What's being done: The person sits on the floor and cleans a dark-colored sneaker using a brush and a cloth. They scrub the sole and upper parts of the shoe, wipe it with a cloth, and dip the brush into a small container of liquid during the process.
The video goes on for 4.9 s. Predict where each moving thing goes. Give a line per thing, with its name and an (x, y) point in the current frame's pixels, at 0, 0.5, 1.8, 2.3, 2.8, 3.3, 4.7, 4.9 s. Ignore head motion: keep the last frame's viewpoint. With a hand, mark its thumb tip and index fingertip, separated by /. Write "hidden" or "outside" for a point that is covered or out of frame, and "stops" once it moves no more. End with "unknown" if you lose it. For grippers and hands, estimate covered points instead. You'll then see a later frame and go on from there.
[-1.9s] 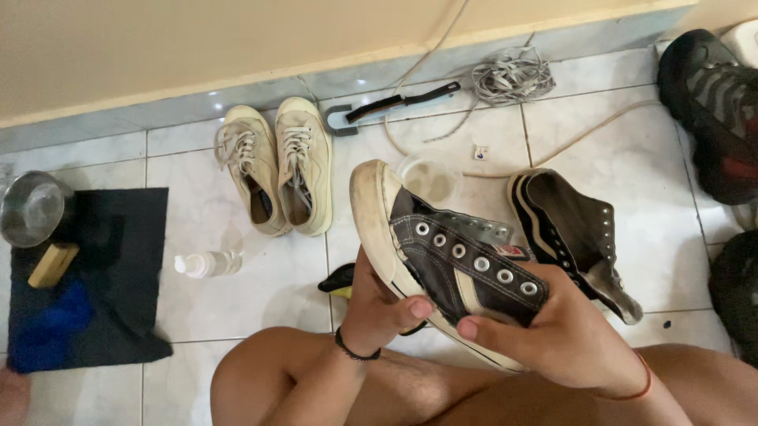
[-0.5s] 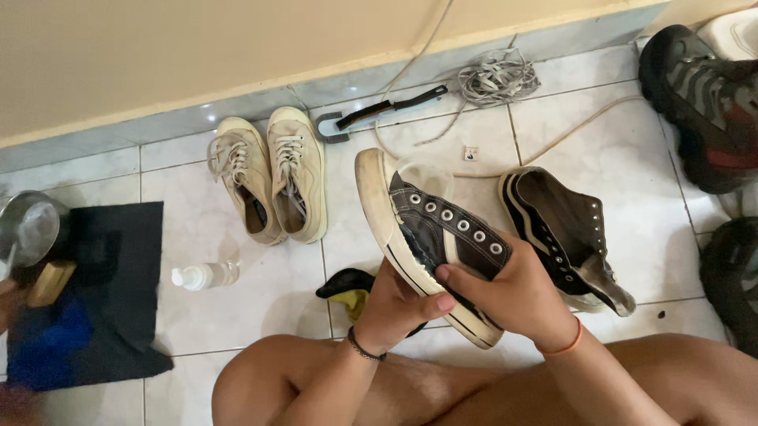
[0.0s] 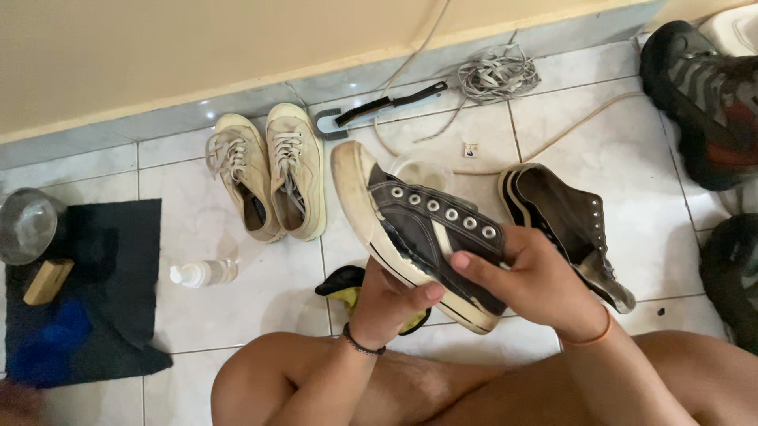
dark sneaker with cream sole: (420, 237) (357, 217) (299, 211) (330, 243) (312, 318) (276, 362) (313, 276) (320, 288)
blue-bristled scrub brush: hidden hidden (466, 245) (466, 252) (500, 280) (500, 293) (444, 323) (477, 259)
left hand: (447, 294)/(427, 236) (371, 250)/(350, 214) (361, 242)/(340, 207) (404, 284)/(383, 248) (409, 368)/(378, 316) outside/(367, 352) (419, 292)/(383, 252) (424, 299)/(381, 252)
right hand: (461, 264)/(471, 277) (424, 266)/(445, 215) (470, 266)/(476, 238) (458, 271)/(476, 249) (497, 282)/(499, 272) (517, 293)/(506, 277) (462, 314)/(476, 314) (501, 237)/(518, 264)

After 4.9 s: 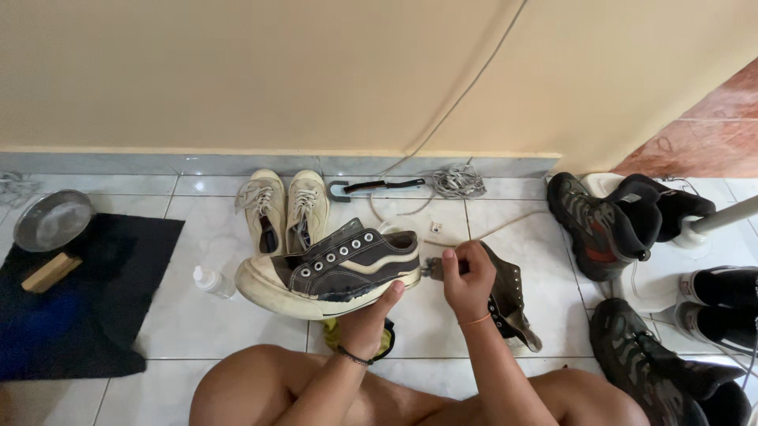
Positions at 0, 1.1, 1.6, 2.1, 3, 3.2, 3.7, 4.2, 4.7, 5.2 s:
blue-bristled scrub brush: (436, 269) (433, 274) (427, 281) (410, 295) (432, 278) (406, 296) (403, 297) (424, 282) (434, 272) (417, 282)
left hand: (401, 286)/(377, 257) (393, 295)/(370, 264) (396, 290)/(372, 263) (392, 290)/(370, 268) (381, 297)/(361, 272) (386, 292)/(373, 273) (384, 291)/(369, 275) (380, 297)/(359, 275) (380, 293)/(361, 266) (391, 292)/(371, 265)
right hand: (451, 255)/(459, 275) (452, 257)/(454, 278) (446, 267)/(450, 284) (423, 287)/(429, 299) (445, 264)/(451, 283) (410, 295)/(414, 303) (412, 295)/(417, 303) (443, 267)/(441, 284) (452, 257)/(459, 277) (435, 268)/(440, 287)

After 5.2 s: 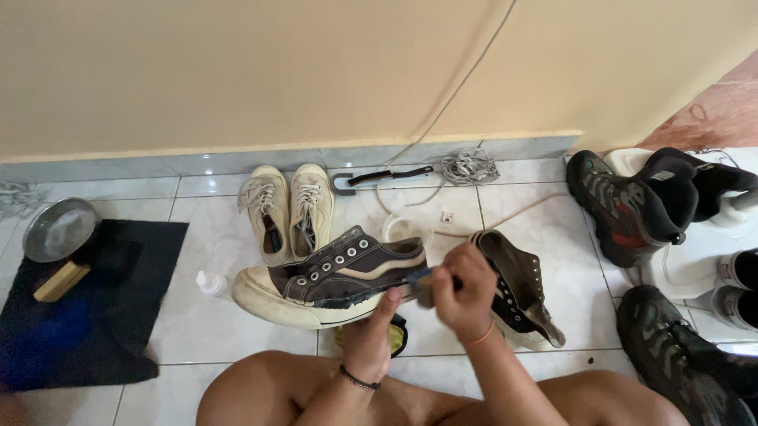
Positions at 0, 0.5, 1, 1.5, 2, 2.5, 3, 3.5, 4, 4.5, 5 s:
blue-bristled scrub brush: (423, 286) (404, 302) (426, 287) (435, 275) (432, 283) (404, 301) (402, 302) (426, 283) (430, 278) (437, 274) (431, 281)
left hand: (396, 295)/(374, 267) (382, 294)/(366, 272) (378, 300)/(358, 275) (385, 297)/(360, 266) (380, 295)/(356, 271) (387, 298)/(370, 281) (379, 295)/(358, 274) (382, 300)/(354, 271) (380, 297)/(356, 272) (386, 293)/(359, 265) (381, 295)/(366, 276)
right hand: (441, 271)/(448, 290) (411, 305)/(415, 308) (446, 275)/(442, 285) (453, 260)/(459, 277) (453, 266)/(456, 285) (413, 301)/(415, 305) (413, 298)/(413, 303) (447, 273)/(438, 280) (451, 261)/(447, 277) (460, 258)/(454, 275) (453, 268)/(448, 281)

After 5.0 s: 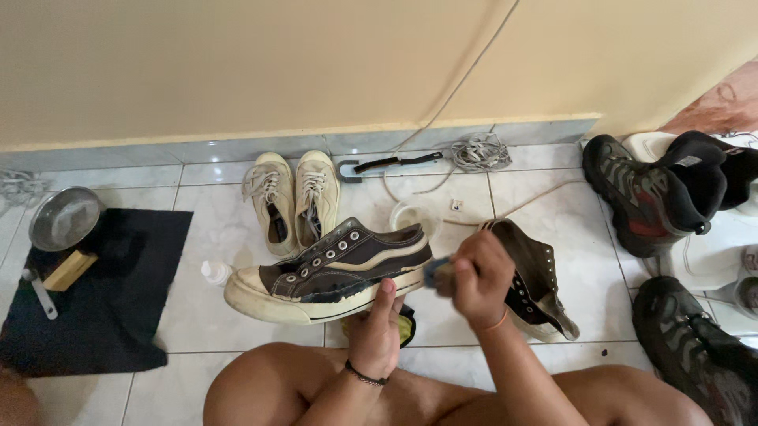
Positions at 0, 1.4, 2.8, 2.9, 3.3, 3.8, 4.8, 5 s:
blue-bristled scrub brush: (441, 276) (471, 269) (412, 294) (412, 292) (407, 293) (416, 287) (441, 267) (407, 297)
left hand: (388, 289)/(372, 268) (357, 291)/(370, 257) (386, 289)/(367, 269) (384, 290)/(365, 272) (385, 288)/(373, 271) (378, 287)/(361, 270) (387, 287)/(366, 264) (388, 286)/(379, 271)
right hand: (464, 263)/(459, 276) (487, 254)/(472, 266) (427, 292)/(429, 296) (430, 289)/(430, 293) (418, 290)/(422, 296) (433, 276)/(433, 283) (464, 250)/(471, 270) (413, 299)/(418, 298)

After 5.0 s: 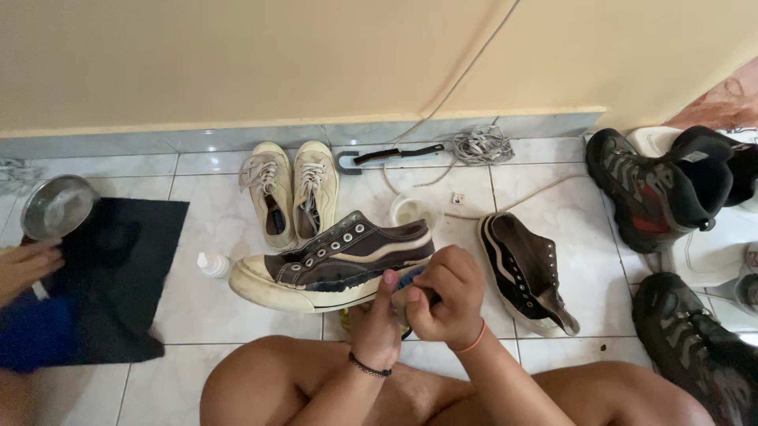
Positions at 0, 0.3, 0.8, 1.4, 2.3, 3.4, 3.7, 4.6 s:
blue-bristled scrub brush: (409, 291) (437, 270) (417, 283) (429, 272) (429, 270) (417, 282) (436, 263) (436, 260)
left hand: (389, 279)/(379, 264) (391, 280)/(374, 261) (392, 276)/(378, 256) (381, 280)/(361, 263) (386, 279)/(365, 259) (384, 280)/(362, 261) (388, 282)/(365, 259) (384, 279)/(355, 254)
right hand: (416, 294)/(421, 292) (458, 254)/(460, 273) (434, 281)/(433, 284) (448, 264)/(444, 268) (449, 258)/(447, 268) (443, 269)/(442, 279) (461, 246)/(462, 264) (459, 244)/(455, 259)

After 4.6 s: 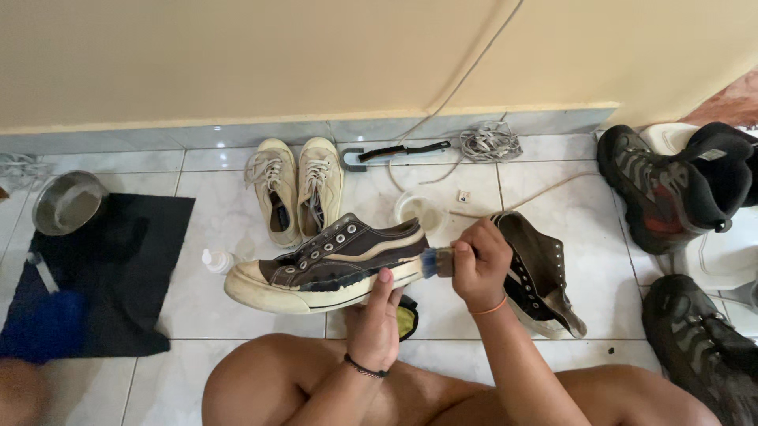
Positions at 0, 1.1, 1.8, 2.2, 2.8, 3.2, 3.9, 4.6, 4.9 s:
dark sneaker with cream sole: (330, 265) (335, 263) (334, 259) (331, 261) (330, 256) (340, 250) (336, 261) (328, 260) (327, 261)
blue-bristled scrub brush: (439, 262) (409, 284) (430, 267) (427, 268) (448, 261) (470, 262) (409, 283) (439, 258) (431, 264)
left hand: (387, 279)/(358, 253) (391, 276)/(371, 258) (391, 275)/(369, 255) (389, 272)/(370, 254) (360, 276)/(356, 247) (352, 272)/(367, 244) (396, 277)/(380, 262) (391, 274)/(367, 253) (387, 277)/(364, 257)
right hand: (463, 245)/(460, 260) (417, 287)/(422, 292) (455, 251)/(460, 271) (454, 251)/(459, 272) (469, 243)/(466, 262) (496, 246)/(480, 263) (417, 286)/(424, 293) (465, 244)/(471, 266) (457, 249)/(459, 266)

